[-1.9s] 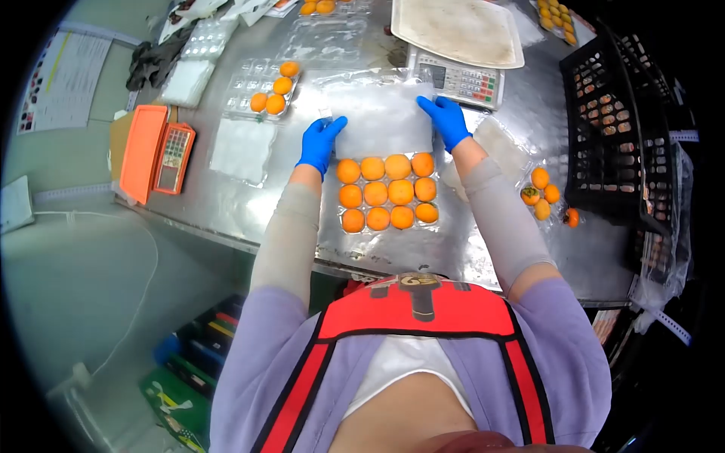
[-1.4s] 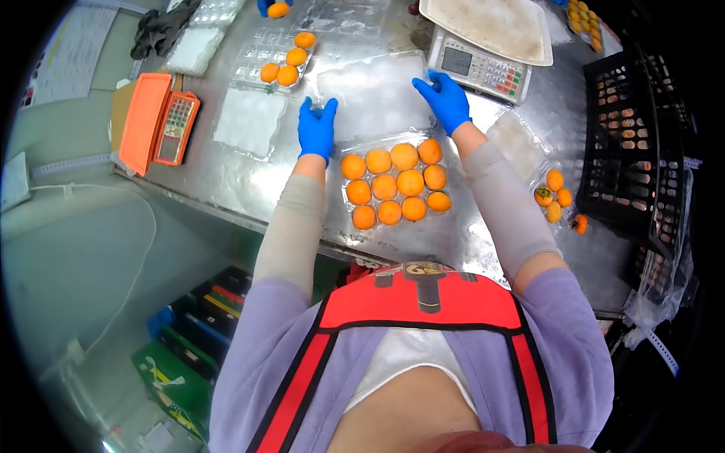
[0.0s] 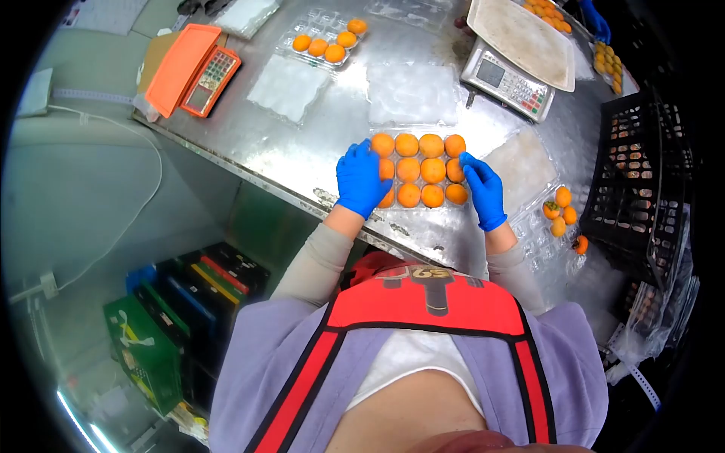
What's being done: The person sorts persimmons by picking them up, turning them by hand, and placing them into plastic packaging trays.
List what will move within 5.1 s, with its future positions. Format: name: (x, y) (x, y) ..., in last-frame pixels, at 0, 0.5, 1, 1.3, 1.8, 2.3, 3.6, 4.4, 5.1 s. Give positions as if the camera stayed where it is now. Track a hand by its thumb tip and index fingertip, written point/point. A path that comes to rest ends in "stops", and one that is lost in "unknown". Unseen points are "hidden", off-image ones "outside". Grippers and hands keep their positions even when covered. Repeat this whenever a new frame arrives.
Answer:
orange persimmon: (384, 170) (428, 139) (465, 140) (457, 145) (479, 142) (520, 156) (576, 231) stops
orange persimmon: (382, 145) (382, 145) (382, 145) (382, 145) (382, 145) (382, 145) (382, 145) (384, 143) (437, 147)
left hand: (388, 178)/(377, 154) (410, 165)/(405, 124) (444, 169)/(443, 128) (431, 137)/(436, 123) (453, 169)/(447, 131) (480, 185)/(483, 130) (444, 176)/(447, 138) (385, 160)/(379, 127) (432, 172)/(432, 123)
right hand: (467, 169)/(464, 157) (458, 164)/(449, 147) (452, 170)/(443, 134) (445, 177)/(442, 138) (449, 179)/(475, 128) (488, 178)/(501, 149) (568, 233)/(576, 234) (528, 187)/(542, 173) (443, 161)/(438, 130)

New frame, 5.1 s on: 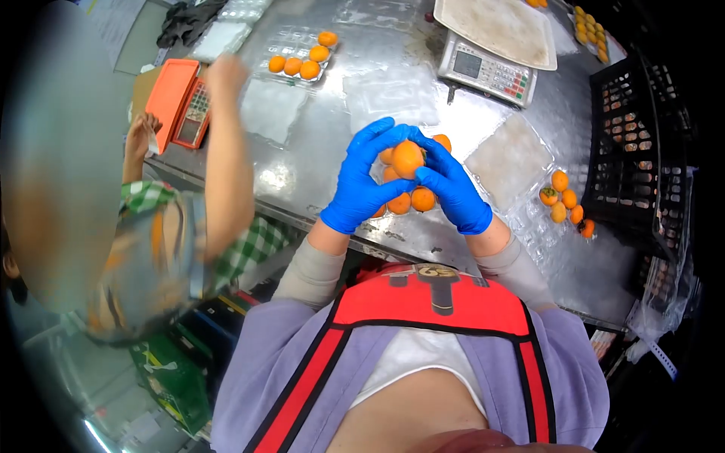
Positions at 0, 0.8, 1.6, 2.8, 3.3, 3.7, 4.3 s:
orange persimmon: (408, 159) (416, 177) (414, 182) (416, 162) (411, 166) (415, 166) (421, 161)
left hand: (410, 182)/(402, 133) (403, 176)/(419, 166) (406, 185)/(415, 169) (425, 187)/(413, 134) (411, 163)/(411, 140) (391, 140)/(400, 128) (415, 171)/(413, 144)
right hand: (418, 170)/(413, 137) (412, 197)/(424, 157) (410, 203)/(422, 160) (431, 174)/(421, 139) (415, 188)/(423, 146) (416, 189)/(424, 152) (423, 171)/(424, 142)

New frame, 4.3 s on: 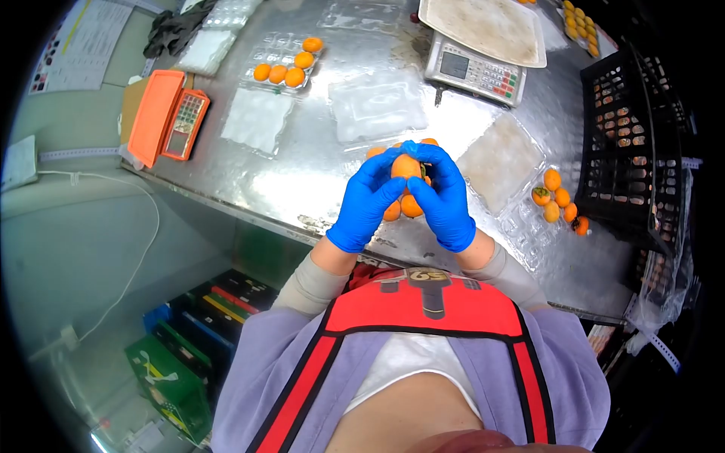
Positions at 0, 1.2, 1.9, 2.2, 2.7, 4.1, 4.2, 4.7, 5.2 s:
orange persimmon: (407, 170) (488, 171) (549, 203) (543, 217) (554, 249) (542, 234) stops
orange persimmon: hidden hidden (364, 213) (364, 213) (364, 213) (364, 213) (364, 213) (362, 214) (387, 179)
persimmon with green calyx: (540, 196) (540, 196) (540, 196) (540, 196) (540, 196) (543, 184) (541, 187) (541, 192) (548, 213)
left hand: (401, 180)/(399, 152) (463, 186)/(464, 142) (513, 216)/(519, 157) (514, 211)/(514, 185) (488, 219)/(489, 196) (368, 185)/(367, 169) (363, 188)/(358, 167) (365, 226)/(361, 195) (389, 205)/(376, 156)
right hand: (409, 181)/(410, 151) (495, 179)/(482, 169) (528, 215)/(542, 192) (537, 220)/(547, 195) (528, 246)/(541, 237) (540, 180)/(548, 174) (542, 180)/(546, 178) (536, 191)/(545, 184) (496, 185)/(494, 164)

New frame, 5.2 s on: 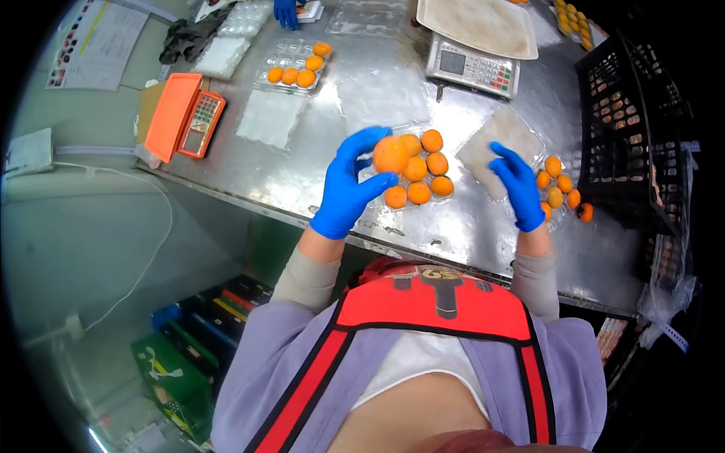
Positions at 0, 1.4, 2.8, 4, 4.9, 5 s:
orange persimmon: (391, 155) (425, 172) (431, 161) (448, 163) (449, 172) (449, 170)
left hand: (393, 178)/(380, 135) (398, 147)/(418, 140) (433, 175)/(424, 128) (451, 192)/(441, 134) (453, 195)/(448, 150) (452, 195)/(446, 148)
right hand: (496, 166)/(492, 147) (436, 186)/(424, 159) (436, 186)/(449, 146) (473, 163)/(432, 152) (469, 164)/(455, 149) (469, 165)/(457, 148)

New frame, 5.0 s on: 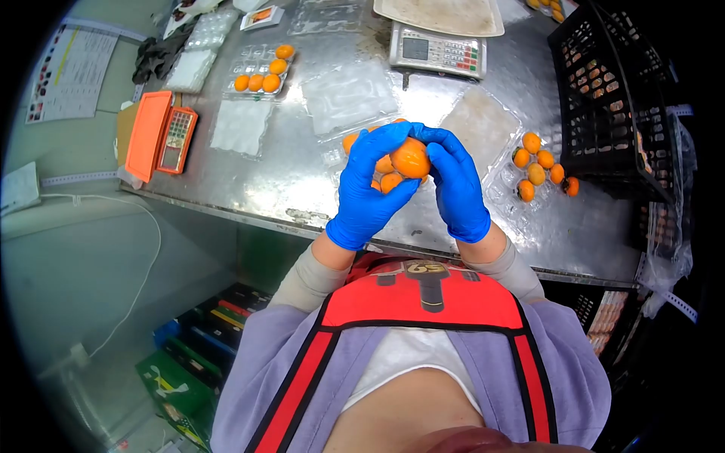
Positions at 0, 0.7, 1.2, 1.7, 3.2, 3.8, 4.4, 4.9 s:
orange persimmon: (410, 157) (399, 153) (421, 141) (413, 144) (504, 184) (499, 192) stops
orange persimmon: hidden hidden hidden hidden hidden (370, 190) (379, 175) (403, 164)
left hand: (417, 183)/(403, 136) (409, 175)/(386, 130) (409, 171)/(397, 130) (405, 162)/(406, 128) (377, 175)/(376, 152) (371, 203)/(362, 177) (380, 196)/(372, 157) (407, 192)/(392, 138)
right hand: (431, 151)/(418, 134) (438, 145)/(427, 131) (414, 163)/(432, 115) (413, 168)/(427, 116) (494, 190)/(512, 181) (492, 197)/(507, 189) (464, 178)/(474, 155) (412, 183)/(409, 135)

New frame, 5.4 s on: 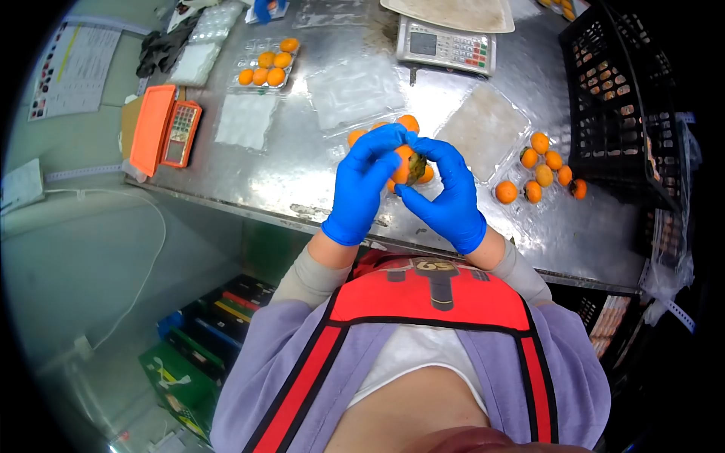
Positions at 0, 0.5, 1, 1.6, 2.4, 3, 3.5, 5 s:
orange persimmon: (406, 165) (440, 155) (482, 161) (494, 165) (542, 208) (537, 224) stops
orange persimmon: (400, 182) (400, 182) (400, 182) (400, 182) (400, 182) (400, 182) (400, 182) (421, 179)
left hand: (396, 164)/(391, 131) (425, 181)/(420, 126) (455, 184)/(451, 129) (467, 161)/(469, 147) (461, 177)/(469, 160) (399, 153)/(396, 136) (402, 192)/(401, 170) (401, 148)/(427, 150)
right hand: (406, 185)/(416, 143) (436, 184)/(463, 134) (462, 194)/(479, 148) (484, 173)/(475, 158) (529, 208)/(526, 196) (522, 227)/(539, 221) (521, 206)/(537, 195) (422, 196)/(437, 162)

